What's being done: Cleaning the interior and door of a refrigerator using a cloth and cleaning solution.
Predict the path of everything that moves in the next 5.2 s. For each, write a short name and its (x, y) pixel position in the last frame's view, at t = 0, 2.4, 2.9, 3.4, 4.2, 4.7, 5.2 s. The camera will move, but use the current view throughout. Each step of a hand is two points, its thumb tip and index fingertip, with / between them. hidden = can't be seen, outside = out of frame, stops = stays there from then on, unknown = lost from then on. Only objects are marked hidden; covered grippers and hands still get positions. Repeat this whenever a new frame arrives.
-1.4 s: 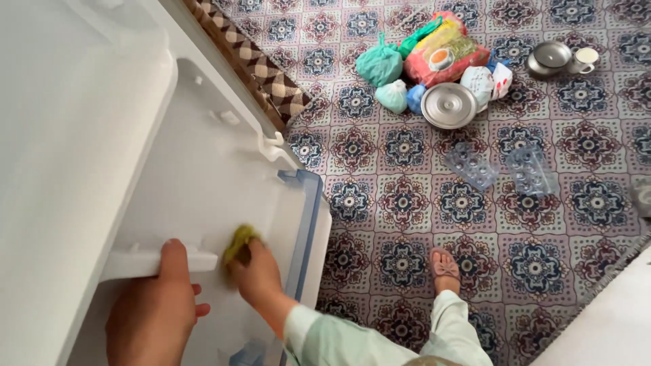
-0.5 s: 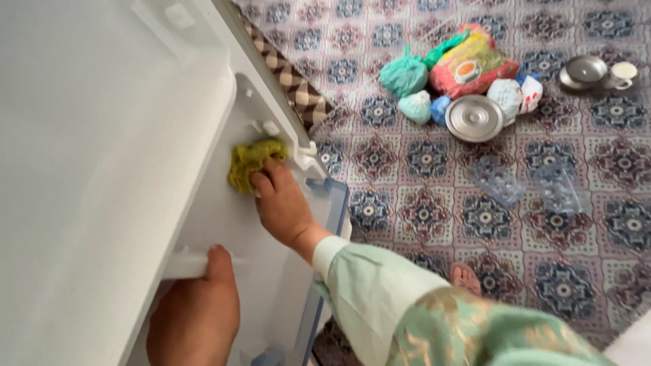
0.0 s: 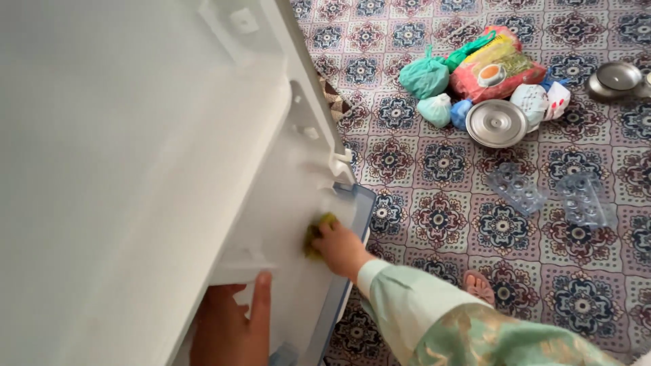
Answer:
yellow-green cleaning cloth: (319, 234) (261, 251) (215, 221) (221, 211) (230, 194) (254, 181) (203, 177)
refrigerator door: (234, 219) hidden (232, 218) (237, 214) (246, 206) (213, 218) (210, 224)
right hand: (327, 250)/(320, 244) (266, 269)/(264, 251) (232, 233)/(225, 227) (200, 217)/(182, 204) (211, 262)/(189, 232) (247, 216)/(250, 176) (215, 206)/(206, 185)

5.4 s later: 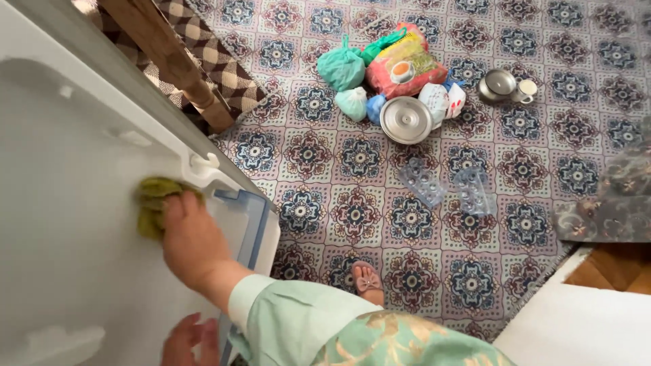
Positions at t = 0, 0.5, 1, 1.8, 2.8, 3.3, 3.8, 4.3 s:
yellow-green cleaning cloth: (163, 203) (213, 221) (208, 228) (195, 272) (190, 298) (257, 246) (208, 230) (196, 251)
refrigerator door: (81, 254) (91, 256) (89, 258) (84, 273) hidden hidden (119, 239) (89, 235)
left hand: (212, 332)/(198, 325) (237, 340)/(203, 328) (239, 339)/(226, 333) (239, 352)/(199, 334) unknown
right hand: (170, 228)/(167, 209) (216, 248)/(218, 240) (208, 258)/(199, 249) (208, 281)/(213, 276) (208, 313)/(197, 295) (258, 259)/(260, 244) (213, 268)/(214, 260) (213, 280)/(207, 277)

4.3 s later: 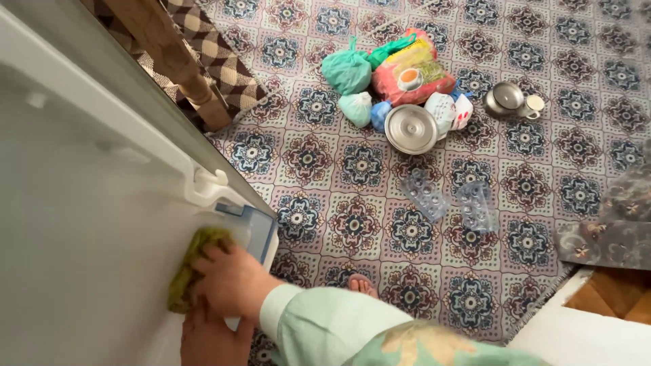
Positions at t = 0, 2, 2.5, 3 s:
yellow-green cleaning cloth: (193, 266) outside (222, 297) outside
refrigerator door: (81, 264) hidden (96, 262) (119, 258)
right hand: (211, 298)/(204, 294) outside (235, 301)/(239, 295) outside

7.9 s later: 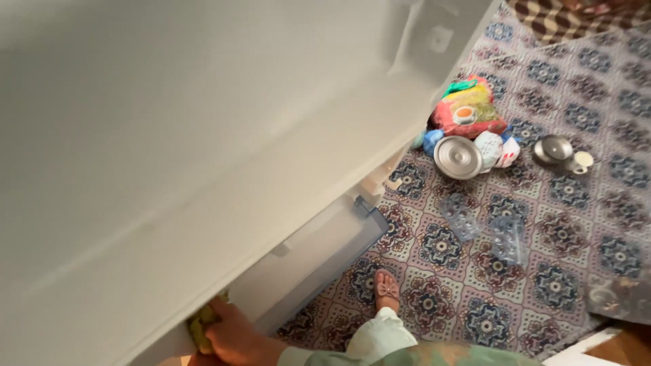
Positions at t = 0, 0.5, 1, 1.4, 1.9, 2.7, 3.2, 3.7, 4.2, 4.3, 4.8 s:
yellow-green cleaning cloth: (203, 327) (185, 325) (300, 279) (351, 264) (393, 275) (400, 273) (417, 250) (394, 241) (369, 235) (364, 227) (322, 224)
refrigerator door: hidden hidden hidden (244, 198) (259, 178) (254, 179) (155, 176) (155, 176) (155, 176) (155, 176) (245, 221)
right hand: (215, 336)/(196, 310) (182, 292)/(185, 273) (306, 251)/(288, 243) (381, 259)/(349, 237) (414, 123)/(418, 95) (396, 74)/(387, 33) (468, 264)/(438, 262) (404, 243)/(388, 233) (372, 231)/(366, 219) (367, 225)/(363, 212) (328, 232)/(316, 225)

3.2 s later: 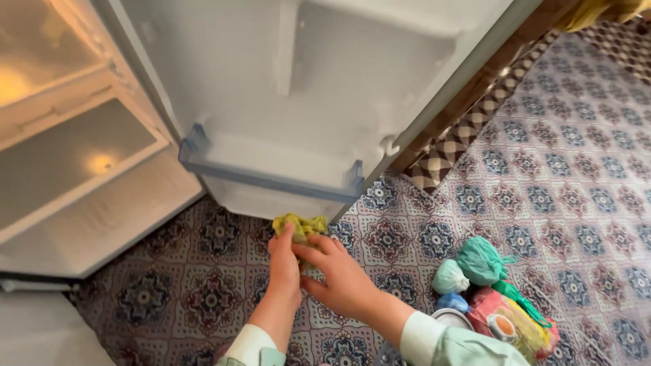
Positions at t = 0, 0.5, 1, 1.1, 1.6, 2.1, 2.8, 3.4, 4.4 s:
yellow-green cleaning cloth: (301, 230) (308, 250) (305, 231) (310, 222) (297, 185) (294, 177) (264, 166) (289, 163) (291, 168)
refrigerator door: (290, 76) (290, 76) (290, 76) (290, 76) (275, 129) (275, 130) (287, 112) (295, 105) (287, 143)
left hand: (286, 228)/(296, 229) (287, 244)/(300, 245) (261, 218)/(260, 219) (259, 214)/(254, 215) (267, 211)/(259, 208) (269, 216)/(259, 212) (238, 209)/(219, 207) (228, 198)/(216, 198) (215, 182)/(199, 185)
right hand: (306, 282)/(295, 245) (309, 261)/(313, 241) (310, 228)/(319, 222) (313, 220)/(325, 216) (292, 197)/(294, 178) (286, 193)/(289, 173) (258, 187)/(257, 167) (287, 175)/(278, 161) (281, 176)/(280, 159)

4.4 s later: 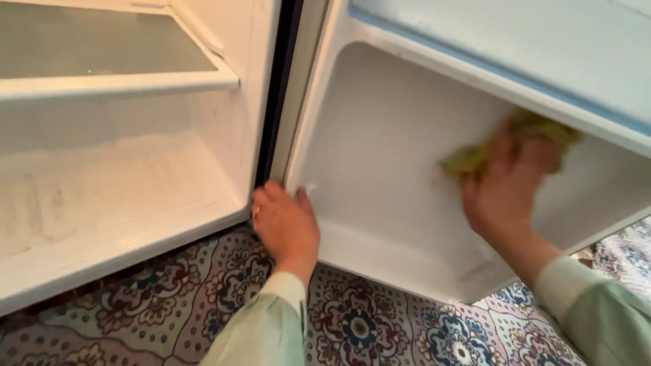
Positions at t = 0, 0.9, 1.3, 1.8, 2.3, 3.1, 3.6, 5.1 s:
yellow-green cleaning cloth: (514, 144) outside (490, 136) (360, 87) (320, 92) (343, 232) (441, 277) (446, 269)
refrigerator door: (468, 117) (482, 92) (499, 80) (500, 96) (446, 104) (429, 125) (425, 126) (401, 161)
left hand: (299, 193)/(270, 196) (301, 193)/(277, 192) (301, 193)/(285, 193) (304, 197)/(293, 198) (302, 191)/(295, 185) (316, 217)/(294, 227) (316, 224)/(314, 237) (501, 256)/(493, 255)
right hand: (468, 170)/(492, 127) (624, 183)/outside (476, 157)/(480, 128) (352, 107)/(341, 72) (323, 98)/(363, 66) (350, 251)/(338, 230) (442, 302)/(439, 265) (517, 233)/(527, 245)

